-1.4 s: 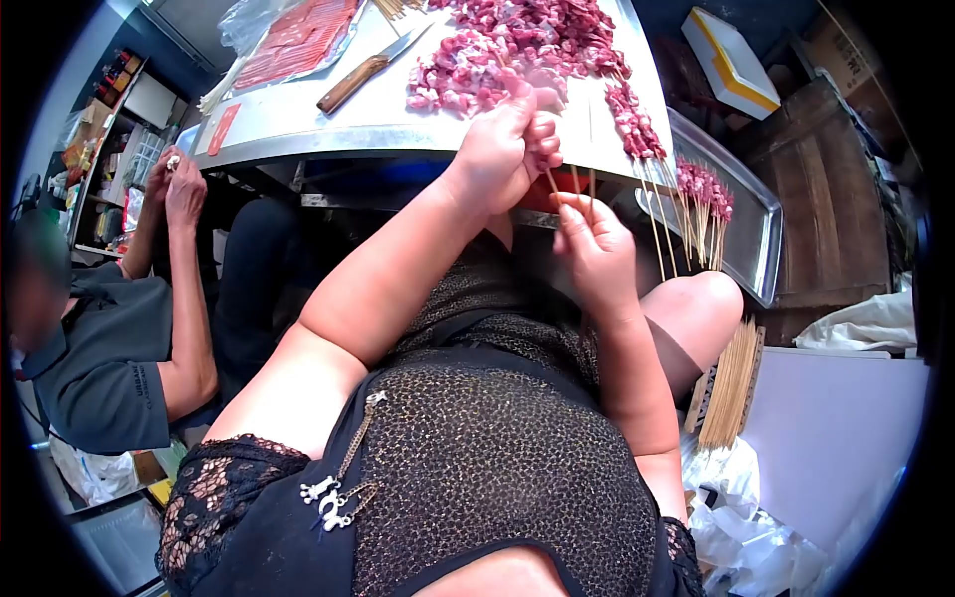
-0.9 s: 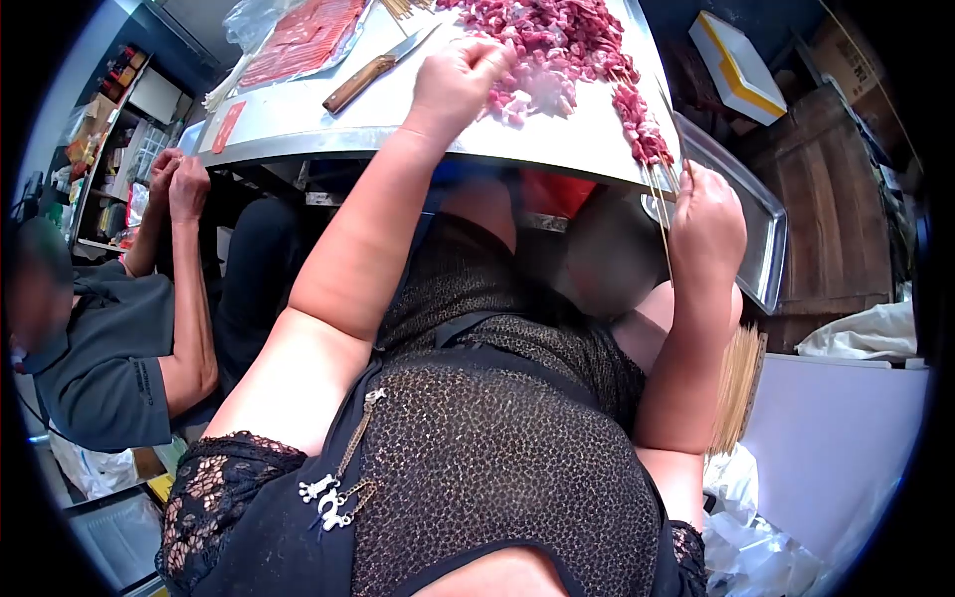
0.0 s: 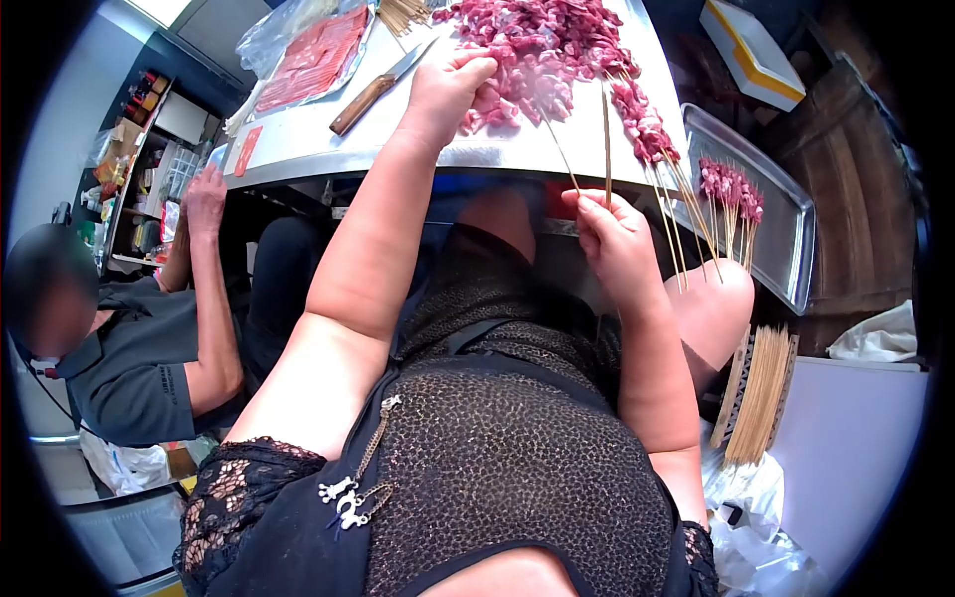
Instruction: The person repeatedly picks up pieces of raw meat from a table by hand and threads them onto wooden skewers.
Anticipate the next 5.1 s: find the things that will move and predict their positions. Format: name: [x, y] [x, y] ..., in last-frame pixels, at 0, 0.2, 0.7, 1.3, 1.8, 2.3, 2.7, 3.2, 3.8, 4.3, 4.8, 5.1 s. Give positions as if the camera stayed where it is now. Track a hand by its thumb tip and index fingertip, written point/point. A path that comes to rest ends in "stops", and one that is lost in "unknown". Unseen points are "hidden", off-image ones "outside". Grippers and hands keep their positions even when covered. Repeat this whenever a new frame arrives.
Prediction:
thin wooden skewer: [564, 158] [586, 161] [560, 168] [544, 158] [543, 164] [539, 162] [540, 164] [540, 168] [539, 171] [537, 172] [553, 156] [565, 146]
thin wooden skewer: [607, 161] [621, 190] [593, 144] [580, 147] [578, 156] [577, 154] [575, 156] [578, 157] [575, 157] [575, 159] [598, 140] [607, 128]
red piece of raw meat: hidden [485, 82] [480, 74] [488, 78] [504, 87] [496, 89] [507, 105] [504, 103] [511, 115] [513, 121] [545, 138] [566, 149]
left hand: [493, 62]/[500, 59] [491, 84]/[490, 75] [469, 63]/[490, 68] [488, 80]/[490, 71] [507, 94]/[506, 83] [496, 81]/[511, 83] [499, 98]/[520, 99] [495, 85]/[512, 86] [498, 105]/[522, 108] [498, 108]/[525, 109] [535, 122]/[557, 128] [509, 126]/[515, 110]
right hand: [585, 198]/[569, 202] [592, 198]/[574, 197] [577, 199]/[560, 201] [571, 214]/[565, 196] [569, 219]/[562, 203] [563, 217]/[557, 201] [561, 218]/[555, 202] [563, 221]/[556, 205] [561, 224]/[554, 208] [561, 224]/[553, 209] [566, 206]/[563, 186] [577, 184]/[572, 168]

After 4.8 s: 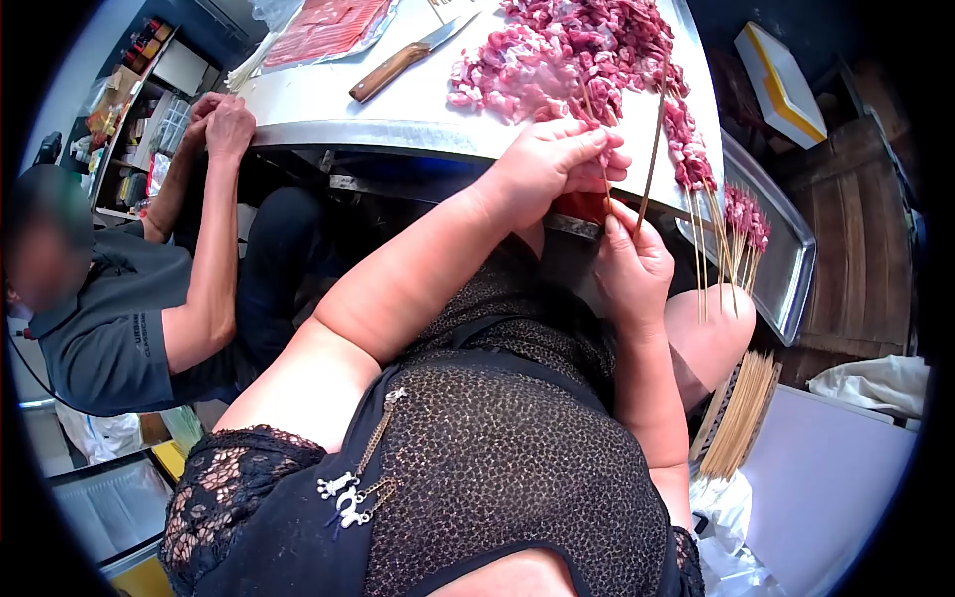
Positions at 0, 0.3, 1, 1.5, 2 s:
thin wooden skewer: [603, 167] [618, 160] [601, 174] [587, 177] [581, 179]
thin wooden skewer: [652, 161] [664, 152] [644, 163] [625, 169] [621, 171]
red piece of raw meat: [603, 149] [618, 163] [603, 185] [591, 193] [587, 197]
pale fatty piece of raw meat: hidden hidden [485, 73] [548, 89] [538, 76]
left hand: [598, 132]/[615, 140] [567, 129]/[574, 112] [485, 79]/[481, 74] [548, 86]/[561, 76] [533, 67]/[547, 72]
right hand: [608, 222]/[607, 200] [624, 202]/[620, 184] [612, 221]/[606, 200] [603, 225]/[597, 208] [600, 231]/[594, 216]

